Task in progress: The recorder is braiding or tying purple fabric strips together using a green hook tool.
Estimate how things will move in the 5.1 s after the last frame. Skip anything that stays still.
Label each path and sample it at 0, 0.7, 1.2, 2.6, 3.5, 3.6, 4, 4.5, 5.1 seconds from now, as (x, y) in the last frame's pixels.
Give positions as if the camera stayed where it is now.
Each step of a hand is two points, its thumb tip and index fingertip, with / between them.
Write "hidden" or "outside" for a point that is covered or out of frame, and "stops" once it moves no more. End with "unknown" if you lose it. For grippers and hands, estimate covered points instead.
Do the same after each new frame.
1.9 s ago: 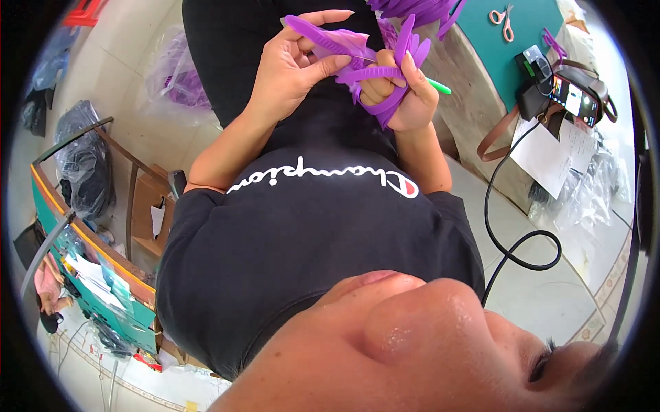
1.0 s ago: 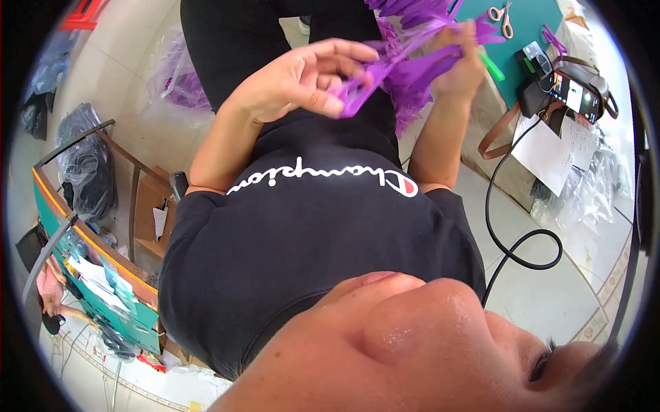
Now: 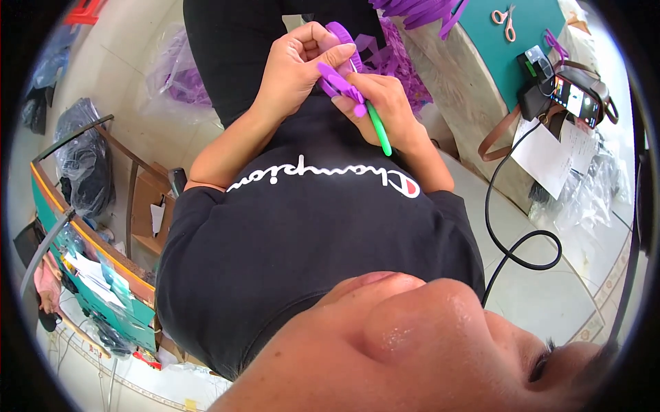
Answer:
green-handled tool: (377, 128) (415, 73) (541, 171) hidden (427, 85) (414, 77) (564, 82) (549, 81) (537, 89)
bundle of purple strips: (342, 72) (377, 61) (465, 115) (375, 45) (350, 45) (357, 49) (345, 29) (317, 26) (356, 48)
thin pale purple scrap strip: hidden hidden (318, 20) (284, 91) stops
single purple strip: hidden hidden hidden hidden hidden hidden (455, 6) outside (449, 31)
left hand: (351, 50)/(337, 52) (352, 50)/(347, 40) (258, 1)/outside outside outside outside outside outside (387, 28)/(379, 28)
right hand: (338, 103)/(343, 91) (378, 40)/(370, 50) (552, 166)/(542, 136) unknown

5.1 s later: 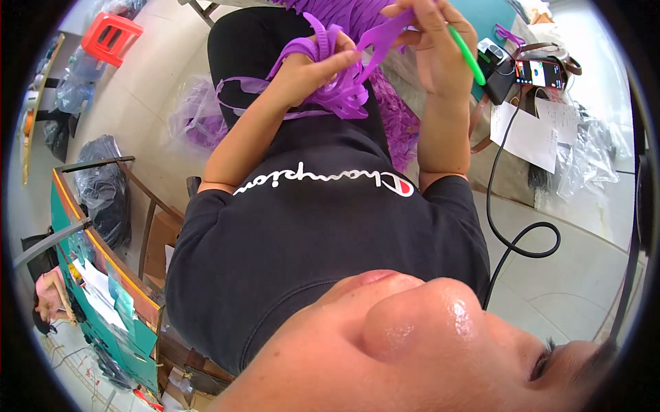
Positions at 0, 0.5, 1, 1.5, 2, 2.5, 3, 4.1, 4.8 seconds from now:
green-handled tool: (465, 54) (532, 93) (473, 35) (487, 37) (529, 30) (578, 120) (395, 73) (496, 95) (521, 19)
bundle of purple strips: (332, 74) (304, 57) (337, 75) (339, 74) (334, 84) (360, 95) (333, 68) (327, 76) (291, 72)
single purple strip: (384, 36) (446, 15) (381, 27) (381, 21) (412, 28) (441, 70) (408, 33) (429, 55) (432, 57)
left hand: (352, 54)/(347, 56) (228, 13)/(229, 16) (368, 66)/(354, 50) (372, 69)/(352, 59) (344, 47)/(343, 60) (361, 52)/(370, 60) (350, 43)/(356, 27) (299, 41)/(280, 31) (299, 40)/(304, 57)
right hand: outside (538, 41)/(523, 27) outside outside outside (584, 53)/(564, 31) (359, 52)/(373, 36) (485, 44)/(471, 44) outside/(486, 5)

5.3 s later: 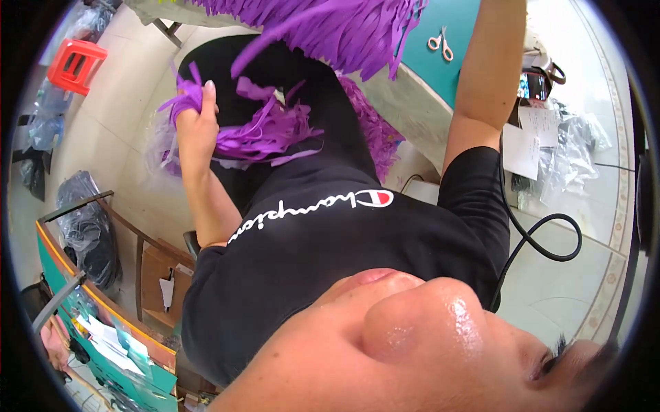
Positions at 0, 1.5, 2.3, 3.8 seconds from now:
green-handled tool: hidden (327, 126) (401, 70) (436, 57)
bundle of purple strips: (242, 129) (257, 118) (243, 114) (277, 99)
single purple strip: hidden hidden (335, 70) (348, 47)
left hand: (206, 89)/(209, 109) (242, 84)/(269, 64) (296, 100)/(292, 81) (350, 94)/(332, 77)

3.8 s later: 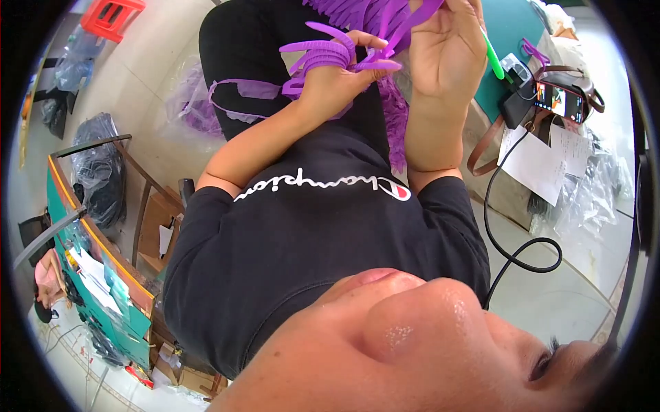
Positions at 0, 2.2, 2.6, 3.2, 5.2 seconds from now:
green-handled tool: (491, 54) hidden (502, 31) (413, 95) hidden
bundle of purple strips: (322, 60) (332, 66) (332, 71) (319, 84) (299, 83)
single purple strip: (407, 23) hidden (421, 52) (350, 57) hidden
left hand: (397, 71)/(382, 51) (371, 50)/(369, 26) (356, 68)/(374, 78) (346, 66)/(361, 47) (293, 48)/(316, 41)

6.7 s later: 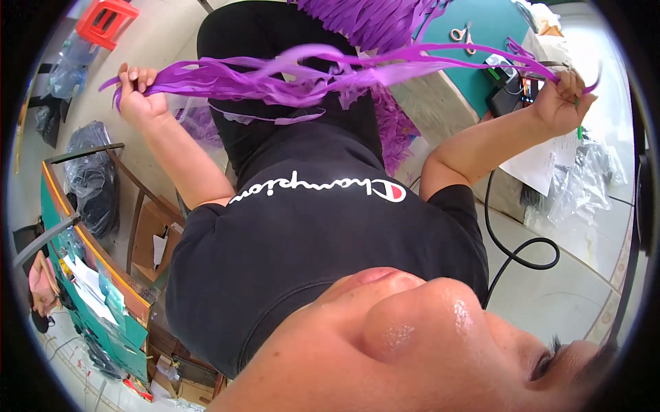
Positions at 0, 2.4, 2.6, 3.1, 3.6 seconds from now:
green-handled tool: (580, 130) hidden (356, 55) (409, 94) (393, 90)
bundle of purple strips: (237, 82) (288, 64) (283, 76) (260, 73) (237, 72)
left hand: (123, 69)/(126, 59) (284, 27)/(307, 7) (282, 43)/(310, 24) (230, 18)/(278, 3) (151, 25)/outside
right hand: (594, 97)/(584, 93) outside (316, 47)/(347, 40) (374, 64)/(383, 62) (358, 75)/(369, 79)

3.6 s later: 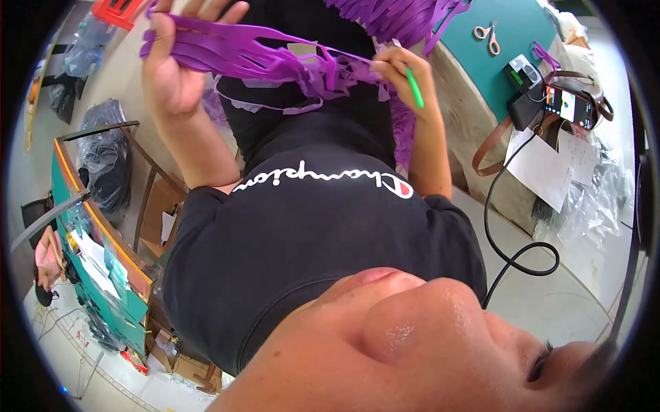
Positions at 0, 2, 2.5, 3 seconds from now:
green-handled tool: (412, 84) hidden hidden (352, 50)
bundle of purple strips: (247, 57) (278, 67) (253, 67) (273, 51)
left hand: (159, 11)/outside (228, 8)/(253, 7) (211, 23)/(261, 13) outside

